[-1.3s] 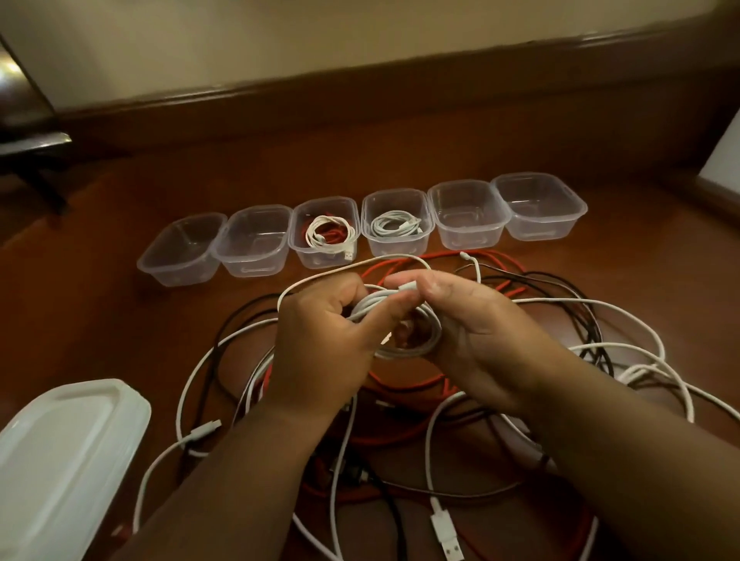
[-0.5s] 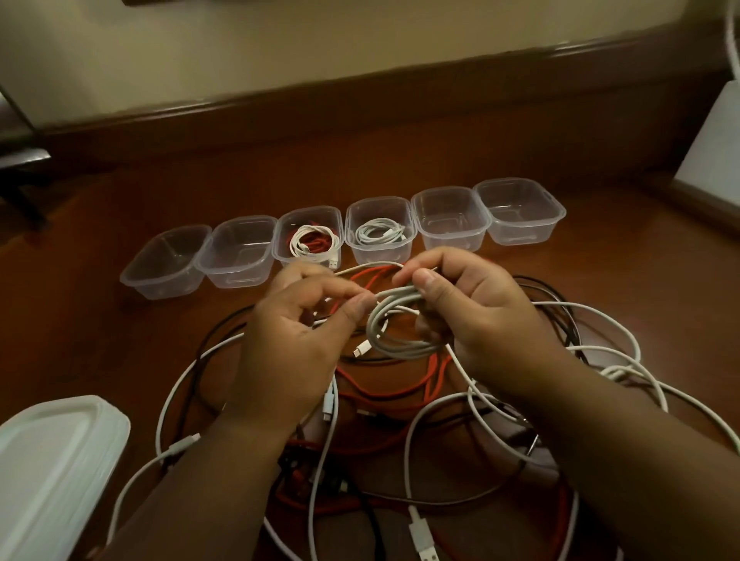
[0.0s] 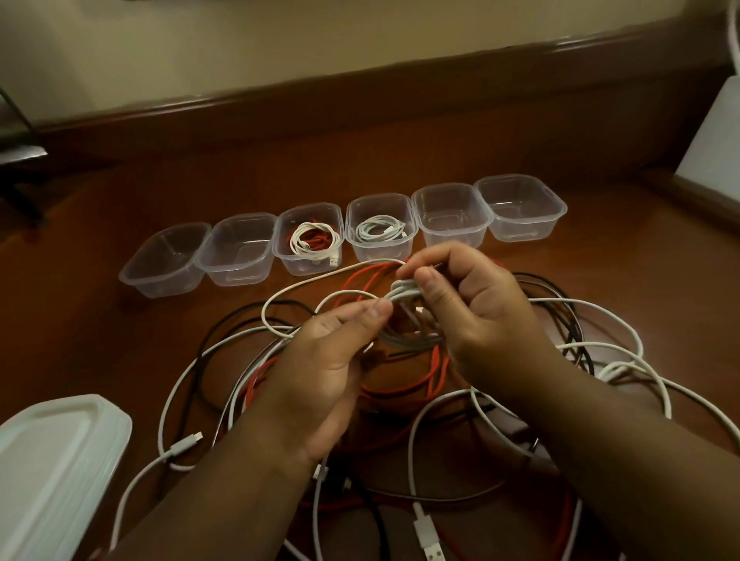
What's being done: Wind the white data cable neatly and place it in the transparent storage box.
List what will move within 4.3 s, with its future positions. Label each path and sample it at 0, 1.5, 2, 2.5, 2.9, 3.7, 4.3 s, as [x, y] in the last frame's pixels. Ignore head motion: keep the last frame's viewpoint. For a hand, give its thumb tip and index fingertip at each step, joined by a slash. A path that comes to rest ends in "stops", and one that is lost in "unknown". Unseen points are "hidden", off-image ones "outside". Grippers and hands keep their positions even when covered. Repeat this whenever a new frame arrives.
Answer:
white data cable: [405, 310] [422, 291] [393, 285] [384, 297] [392, 297] [393, 270] [264, 204]
left hand: [394, 305]/[419, 309] [386, 299]/[395, 299] [378, 300]/[373, 275] [385, 314]/[360, 267] [373, 313]/[372, 249] [344, 273]/[345, 238] [273, 280]/[251, 249]
right hand: [418, 274]/[398, 275] [454, 248]/[432, 243] [425, 259]/[408, 254] [410, 270]/[392, 279] [411, 285]/[407, 288] [420, 262]/[418, 270] [290, 206]/[297, 215]

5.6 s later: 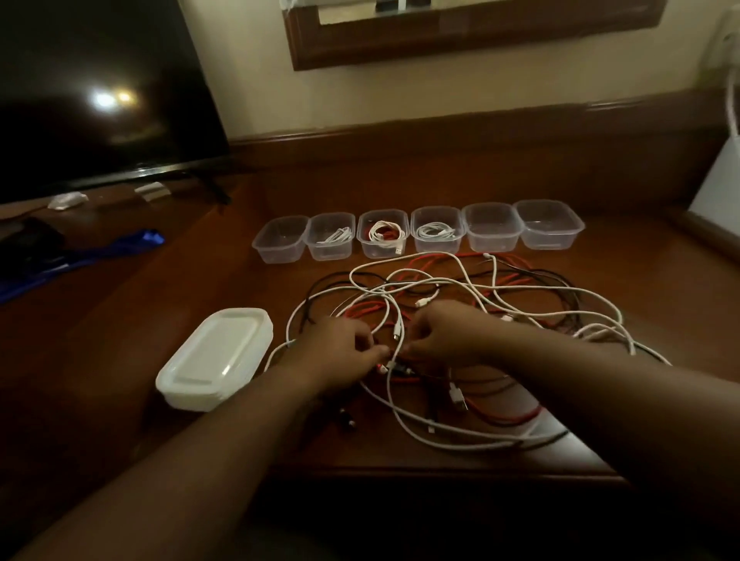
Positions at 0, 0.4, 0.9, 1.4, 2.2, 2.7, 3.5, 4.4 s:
white data cable: [399, 411] [406, 410] [403, 340] [396, 388] [402, 337] [398, 341] [465, 163] outside
left hand: [388, 348]/[374, 359] [398, 362]/[397, 363] [383, 302]/[396, 298] [378, 326]/[383, 330] [395, 271]/[392, 280] [373, 291]/[348, 263] [448, 98]/[456, 133] [451, 241]/[449, 244]
right hand: [402, 351]/[410, 354] [417, 431]/[424, 414] [425, 363]/[424, 360] [422, 366]/[420, 357] [422, 267]/[406, 307] [422, 241]/[408, 267] [456, 216]/[455, 241] outside/[713, 139]

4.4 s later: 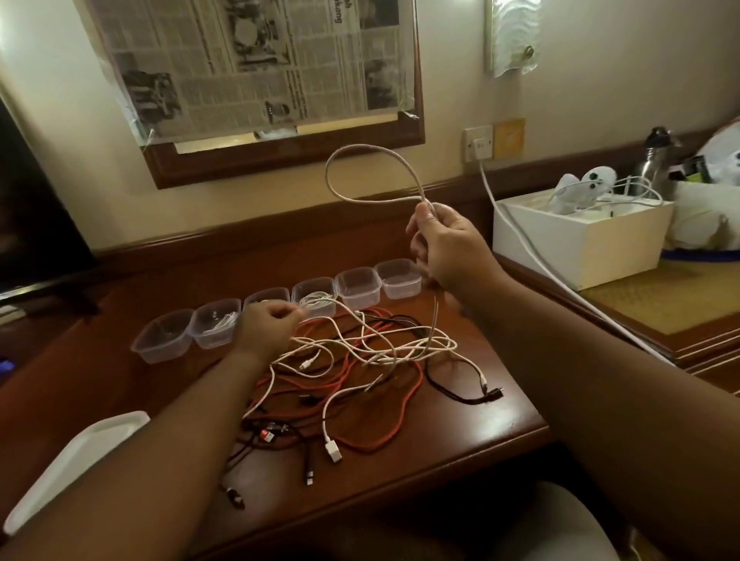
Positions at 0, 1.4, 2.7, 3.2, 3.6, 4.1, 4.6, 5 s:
white data cable: [416, 202] [344, 260] [435, 176] [310, 241] [293, 484] [304, 453] [269, 445] [301, 383]
left hand: [304, 310]/[304, 312] [354, 284]/[350, 299] [385, 327]/[383, 313] [280, 341]/[298, 348] [212, 330]/[229, 345] [257, 298]/[285, 297] [263, 300]/[274, 310] [311, 346]/[339, 349]
right hand: [422, 204]/[409, 227] [377, 274]/[387, 273] [429, 182]/[407, 200] [318, 244]/[317, 259] [366, 555]/[296, 496] [246, 397]/[261, 388] [273, 341]/[304, 361] [299, 248]/[271, 255]

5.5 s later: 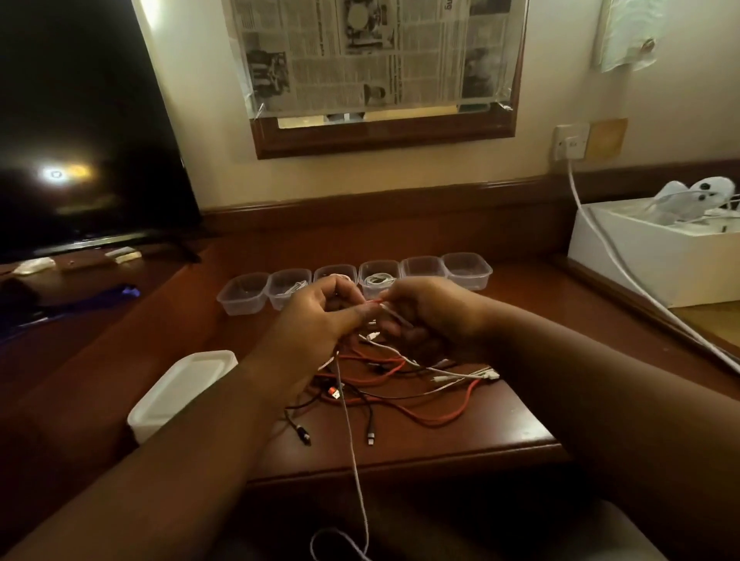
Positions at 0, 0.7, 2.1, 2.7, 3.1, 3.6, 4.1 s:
white data cable: [345, 387] [270, 451] [410, 262] [372, 325] [394, 315] [389, 318] [385, 312]
left hand: [380, 307]/[366, 304] [373, 315]/[370, 311] [372, 322]/[376, 339] [388, 301]/[367, 329] [393, 275]/[385, 307] [393, 291]/[367, 317] [389, 288]/[371, 317]
right hand: [383, 294]/[393, 331] [369, 300]/[378, 334] [351, 287]/[377, 300] [377, 266]/[368, 323] [394, 296]/[371, 300] [391, 296]/[382, 304] [392, 292]/[384, 303]

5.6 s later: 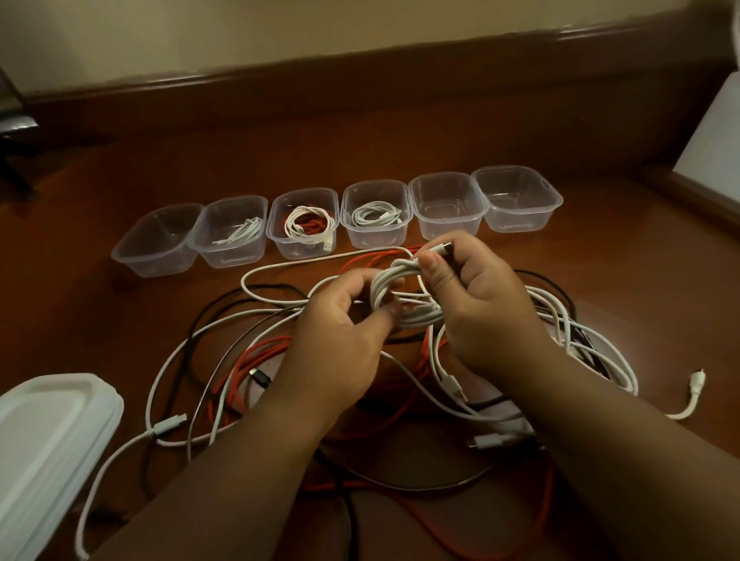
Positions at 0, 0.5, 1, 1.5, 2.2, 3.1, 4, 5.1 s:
white data cable: [407, 291] [405, 291] [418, 287] [404, 262] [397, 283] [367, 299] [152, 220] [146, 243]
left hand: [397, 299]/[411, 282] [389, 303]/[379, 251] [404, 320]/[392, 280] [385, 277]/[389, 255] [389, 285]/[385, 250] [349, 281]/[344, 280] [131, 220]/[122, 206] [259, 359]/[234, 347]
right hand: [421, 257]/[412, 270] [416, 262]/[412, 269] [431, 249]/[423, 262] [440, 245]/[425, 249] [430, 257]/[415, 274] [382, 262]/[375, 273] [277, 328]/[278, 290] [287, 313]/[310, 306]

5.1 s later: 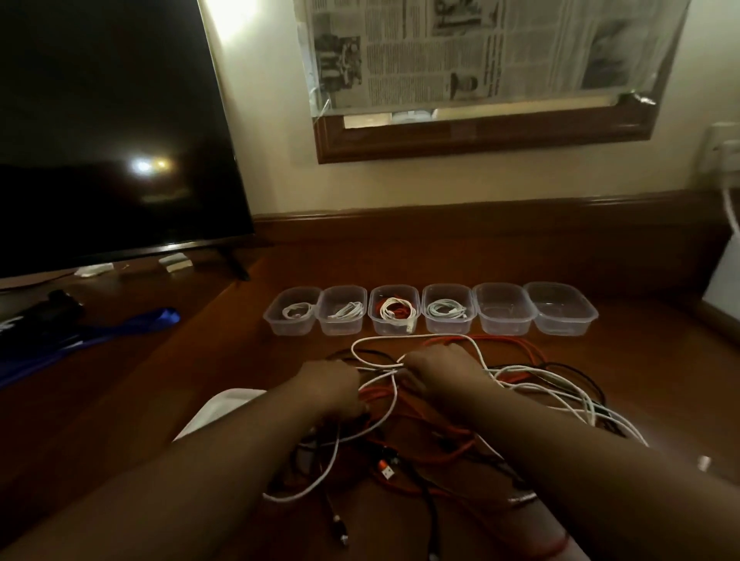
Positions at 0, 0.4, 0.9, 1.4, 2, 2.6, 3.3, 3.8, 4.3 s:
white data cable: [387, 370] [401, 380] [390, 381] [382, 369] [406, 232] [473, 224] [509, 245] [452, 254] [440, 280]
left hand: [368, 402]/[349, 392] [354, 367]/[354, 376] [368, 414]/[376, 375] [358, 396]/[360, 398] [377, 234]/[384, 248] [437, 301]/[432, 284] [427, 279]/[444, 292] [441, 222]/[414, 217] [459, 249]/[434, 219]
right hand: [397, 370]/[408, 369] [431, 392]/[470, 436] [386, 445]/[373, 386] [398, 343]/[401, 337] [403, 321]/[414, 318] [455, 228]/[440, 248] [560, 180]/[523, 202] [465, 290]/[458, 258] [439, 332]/[444, 343]

